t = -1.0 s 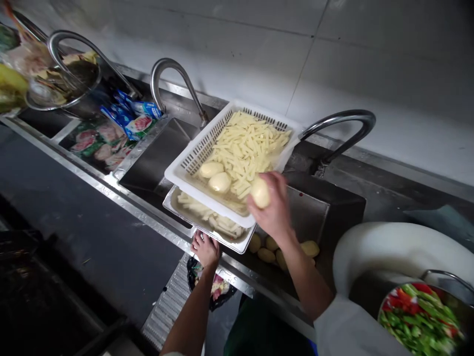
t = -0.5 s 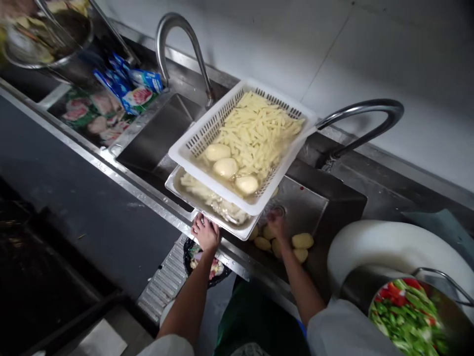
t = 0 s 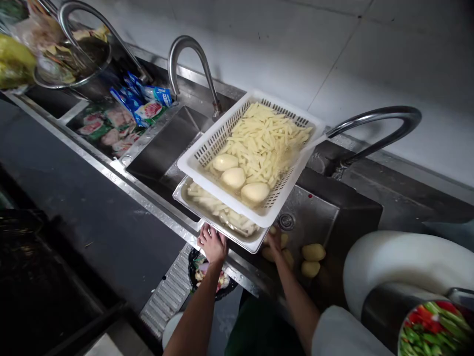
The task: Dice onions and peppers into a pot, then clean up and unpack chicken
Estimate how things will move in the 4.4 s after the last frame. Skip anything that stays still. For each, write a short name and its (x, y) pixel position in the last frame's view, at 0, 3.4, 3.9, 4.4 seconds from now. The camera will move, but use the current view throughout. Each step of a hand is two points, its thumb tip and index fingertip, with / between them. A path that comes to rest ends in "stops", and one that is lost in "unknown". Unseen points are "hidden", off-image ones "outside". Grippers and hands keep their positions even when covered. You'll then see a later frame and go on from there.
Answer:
right hand: (267, 219)/(266, 222) (269, 253)/(264, 248) unknown

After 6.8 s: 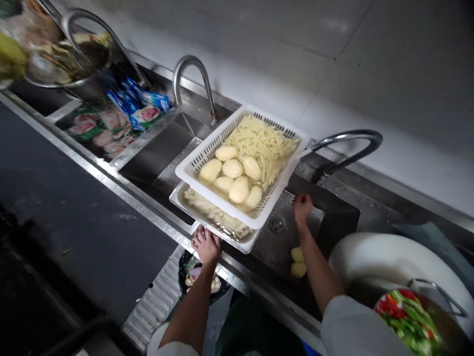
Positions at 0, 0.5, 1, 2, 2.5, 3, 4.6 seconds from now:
long peeled potato: hidden hidden (282, 231) (217, 182) stops
large peeled potato: (298, 254) (298, 254) (298, 254) (298, 254) (289, 255) hidden (249, 191)
peeled potato: (298, 269) (298, 269) (298, 269) (298, 269) (298, 269) (298, 269) (289, 259)

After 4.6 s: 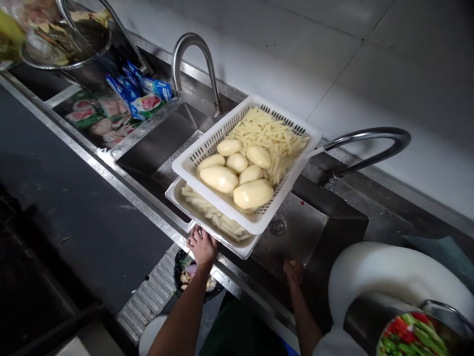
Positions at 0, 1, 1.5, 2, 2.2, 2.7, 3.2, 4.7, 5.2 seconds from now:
oval peeled potato: (258, 156) (255, 152) (259, 140) (271, 156) (275, 159) stops
right hand: (288, 260)/(291, 260) (255, 158)/(256, 145) (257, 148)/(261, 136) (268, 137)/(273, 146) (274, 140)/(279, 136) (260, 151)/(277, 126) (266, 147)/(276, 130) (274, 126)/(276, 126) (274, 126)/(276, 129)

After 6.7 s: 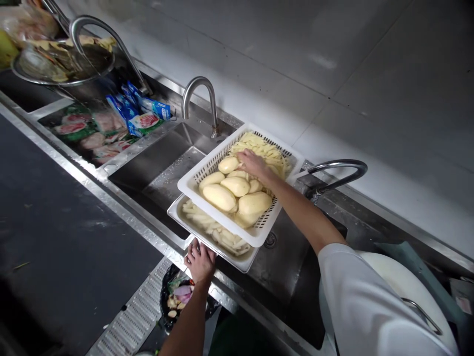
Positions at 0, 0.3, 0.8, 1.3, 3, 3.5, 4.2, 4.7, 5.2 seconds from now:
small peeled potato: (229, 164) (229, 164) (229, 164) (229, 164) (229, 164) (229, 164) (229, 164) (224, 167) (244, 149)
right hand: (236, 168)/(233, 156) (252, 159)/(251, 156) (249, 164)/(258, 149) (261, 152)/(258, 151) (256, 179)/(246, 168) (245, 180)/(237, 174) (245, 167)/(241, 159) (227, 175)/(223, 159) (238, 150)/(248, 143)

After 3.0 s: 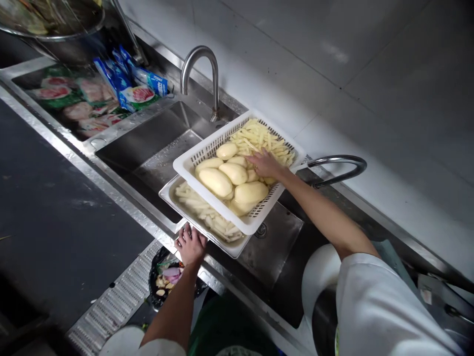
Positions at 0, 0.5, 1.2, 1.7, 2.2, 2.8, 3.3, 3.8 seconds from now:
small peeled potato: (227, 150) (227, 150) (227, 150) (223, 154) (247, 135) (229, 147) stops
right hand: (255, 169)/(245, 158) (243, 169)/(235, 162) (244, 156)/(240, 147) (225, 162)/(222, 145) (238, 137)/(249, 130) (259, 171)/(260, 152) (259, 175)/(255, 160) (268, 147)/(266, 145)

